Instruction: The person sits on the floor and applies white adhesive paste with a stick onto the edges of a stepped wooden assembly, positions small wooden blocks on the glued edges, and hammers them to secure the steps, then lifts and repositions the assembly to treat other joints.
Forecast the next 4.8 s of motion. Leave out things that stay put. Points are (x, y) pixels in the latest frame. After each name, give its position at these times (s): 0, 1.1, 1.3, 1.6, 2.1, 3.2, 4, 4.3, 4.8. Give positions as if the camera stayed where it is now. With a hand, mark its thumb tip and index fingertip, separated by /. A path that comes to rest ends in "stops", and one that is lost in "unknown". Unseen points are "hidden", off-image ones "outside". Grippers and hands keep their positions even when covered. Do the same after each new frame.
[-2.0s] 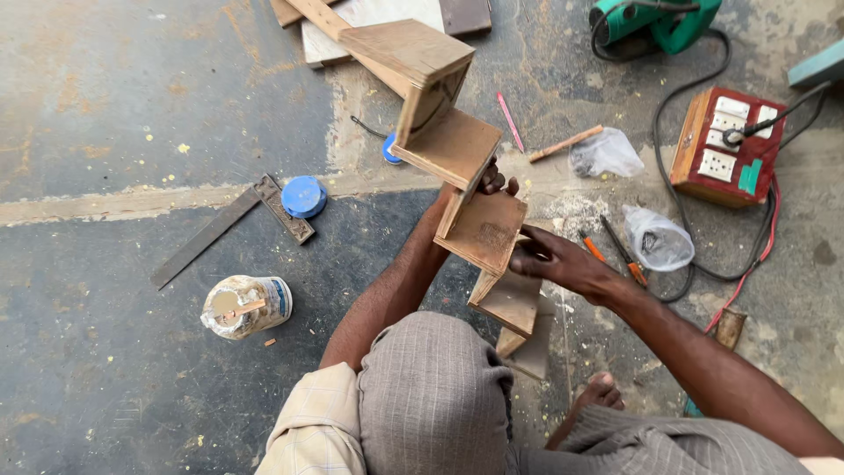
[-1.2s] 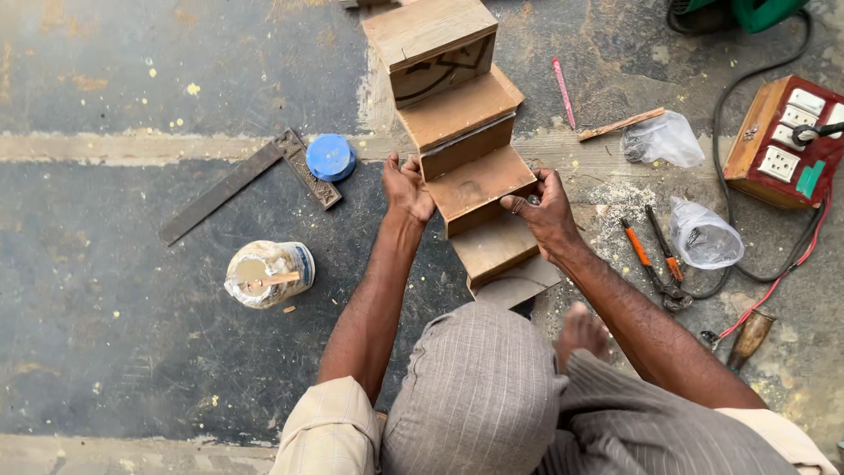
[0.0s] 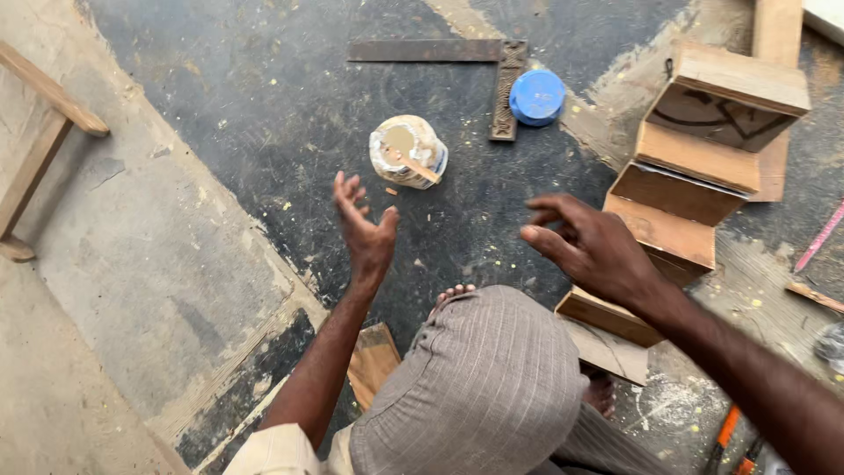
stepped wooden assembly: (673, 211) (673, 211) (673, 211) (673, 211) (662, 233) (662, 234) (663, 230) (670, 219) (688, 197)
wooden glue stick: (417, 166) (463, 146) (549, 204) (755, 249) (676, 203) (696, 211) (742, 233) (533, 171) (392, 140)
left hand: (395, 209)/(341, 175) (459, 187)/(404, 141) (435, 203)/(375, 153) (523, 206)/(528, 190) (610, 219)/(616, 196) (598, 219)/(616, 194) (600, 221)/(619, 195) (638, 212)/(645, 185) (646, 214)/(654, 184)
right hand: (534, 236)/(539, 213) (513, 146)/(519, 142) (629, 223)/(624, 222) (816, 310)/(814, 296) (708, 241)/(720, 231) (721, 259)/(732, 252) (764, 274)/(767, 269) (630, 223)/(633, 197) (415, 137)/(423, 145)

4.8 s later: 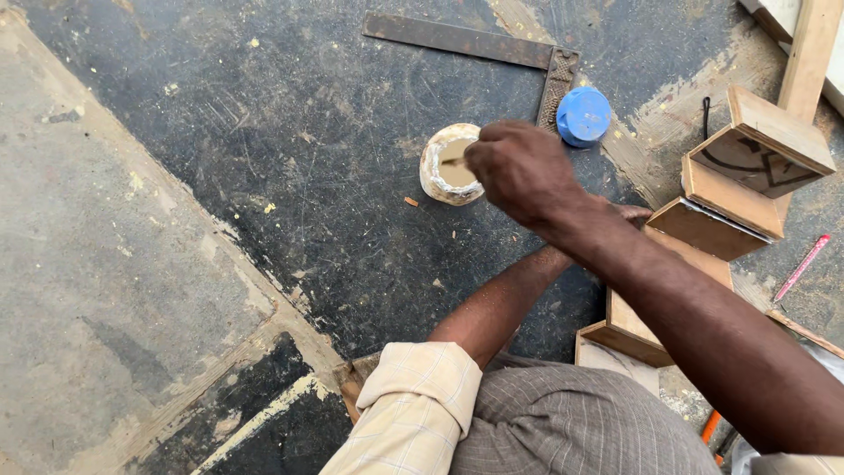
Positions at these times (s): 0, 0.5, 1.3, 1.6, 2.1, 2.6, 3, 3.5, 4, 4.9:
stepped wooden assembly: (705, 237) (713, 230) (691, 269) (692, 270) (695, 271) (694, 269) stops
wooden glue stick: (456, 161) (512, 156) (755, 280) (756, 269) (747, 269) (781, 288) (772, 277) (786, 285) (795, 287) (795, 280)
left hand: (650, 243)/(653, 213) (659, 229)/(652, 201) (590, 247)/(611, 222) stops
right hand: (468, 155)/(470, 163) (560, 155)/(565, 147) (773, 322)/(777, 310) (768, 303)/(774, 292) (737, 308)/(743, 301) (775, 325)/(787, 318) (758, 304)/(764, 297) (764, 318)/(772, 309) (779, 317)/(789, 312) (772, 314)/(782, 302)

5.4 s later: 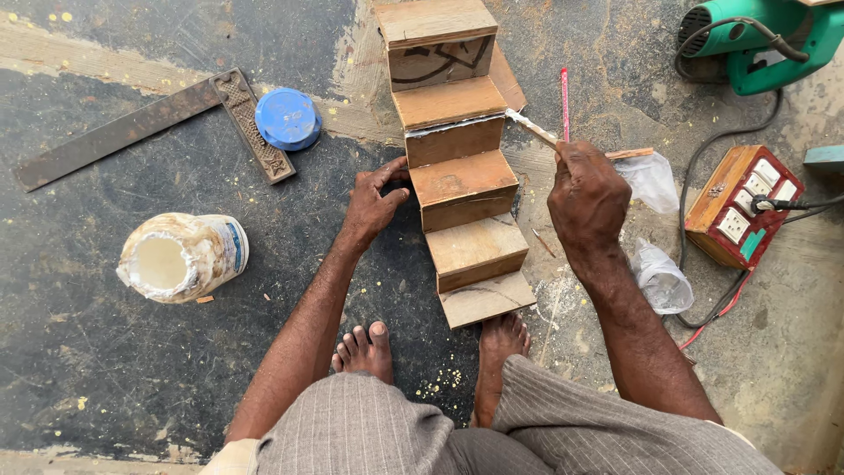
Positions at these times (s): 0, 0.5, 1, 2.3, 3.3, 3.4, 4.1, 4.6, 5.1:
stepped wooden assembly: (460, 169) (460, 164) (461, 163) (469, 137) (489, 174) (529, 194) outside outside outside
wooden glue stick: (534, 128) (534, 126) (522, 128) (184, 239) (189, 255) (189, 255) hidden hidden hidden
teal hand tool with wooden handle: (669, 379) (669, 379) (669, 379) (669, 379) (669, 379) (669, 379) (669, 379) (669, 379) (630, 426)
left hand: (406, 195)/(408, 156) (406, 195)/(407, 154) (406, 197)/(403, 157) (423, 203)/(411, 182) (450, 165)/(452, 152) (492, 174)/(499, 152) outside outside outside
right hand: (559, 152)/(562, 141) (558, 145)/(559, 142) (541, 154)/(542, 143) (241, 214)/(241, 204) (558, 205)/(548, 173) (573, 212)/(568, 192) outside outside (594, 406)/(600, 417)

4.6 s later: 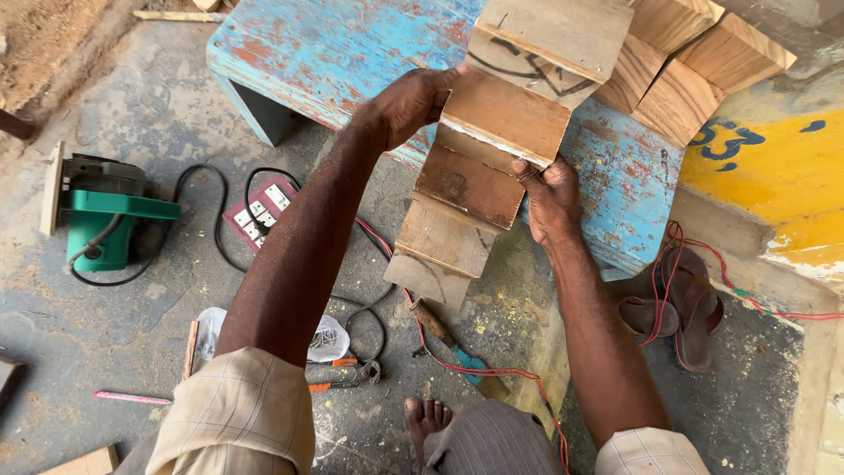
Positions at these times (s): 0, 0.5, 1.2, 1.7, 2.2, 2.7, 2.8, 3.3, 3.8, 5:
stepped wooden assembly: (485, 161) (485, 166) (491, 168) (468, 198) (494, 180) (490, 161) stops
wooden-handled hammer: hidden (666, 465) (666, 465) (668, 467) (726, 456) (522, 124) (510, 111) (498, 98) (548, 114) (567, 147)
teal hand tool with wooden handle: (462, 354) (456, 351) (452, 338) (485, 336) stops
left hand: (463, 69)/(474, 88) (482, 93)/(485, 99) (456, 134)/(445, 132) (446, 170)/(432, 160) (447, 146)/(437, 141) (499, 86)/(509, 96) (497, 81)/(507, 91) (498, 82)/(501, 92) (495, 84)/(496, 93) (491, 87)/(483, 103)
right hand: (514, 166)/(523, 142) (445, 360)/(468, 341) (450, 359)/(465, 338) (624, 423)/(640, 404) (699, 425)/(728, 417) (551, 153)/(567, 116) (544, 136)/(559, 96) (530, 128)/(539, 85) (576, 149)/(593, 106) (588, 181)/(605, 140)

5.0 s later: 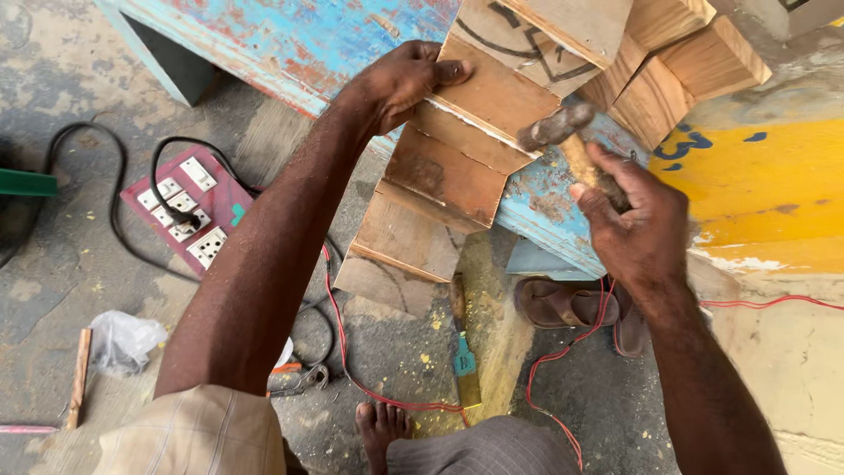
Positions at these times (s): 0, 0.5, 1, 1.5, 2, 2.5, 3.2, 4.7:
stepped wooden assembly: (464, 148) (467, 147) (466, 145) (459, 145) (336, 185) (200, 200) (134, 178) (82, 181)
wooden-handled hammer: (576, 156) (542, 295) (504, 386) (504, 386) (504, 386) hidden hidden hidden
left hand: (473, 66)/(459, 82) (478, 61)/(466, 72) (475, 55)/(475, 53) (413, 43)/(424, 69) (272, 183)/(281, 145) (156, 238)/(135, 181) (125, 241)/(65, 176) (90, 241)/(33, 177)
right hand: (575, 187)/(597, 143) (559, 315)/(557, 284) (528, 341)/(533, 328) (492, 162)/(500, 142) (384, 151)/(379, 131) (269, 198)/(275, 76) (168, 355)/(69, 254) (145, 268)/(113, 88)

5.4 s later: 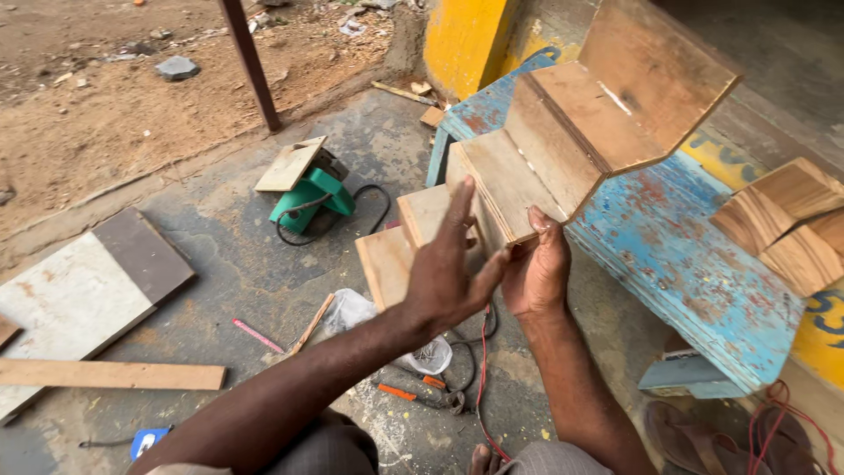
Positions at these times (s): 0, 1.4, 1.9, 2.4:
stepped wooden assembly: (527, 185) (94, 474) (101, 459) (127, 453)
left hand: (504, 253)/(462, 175) outside outside outside
right hand: (537, 213)/(520, 185) (149, 435)/(146, 439) (112, 443)/(118, 446) outside/(269, 453)

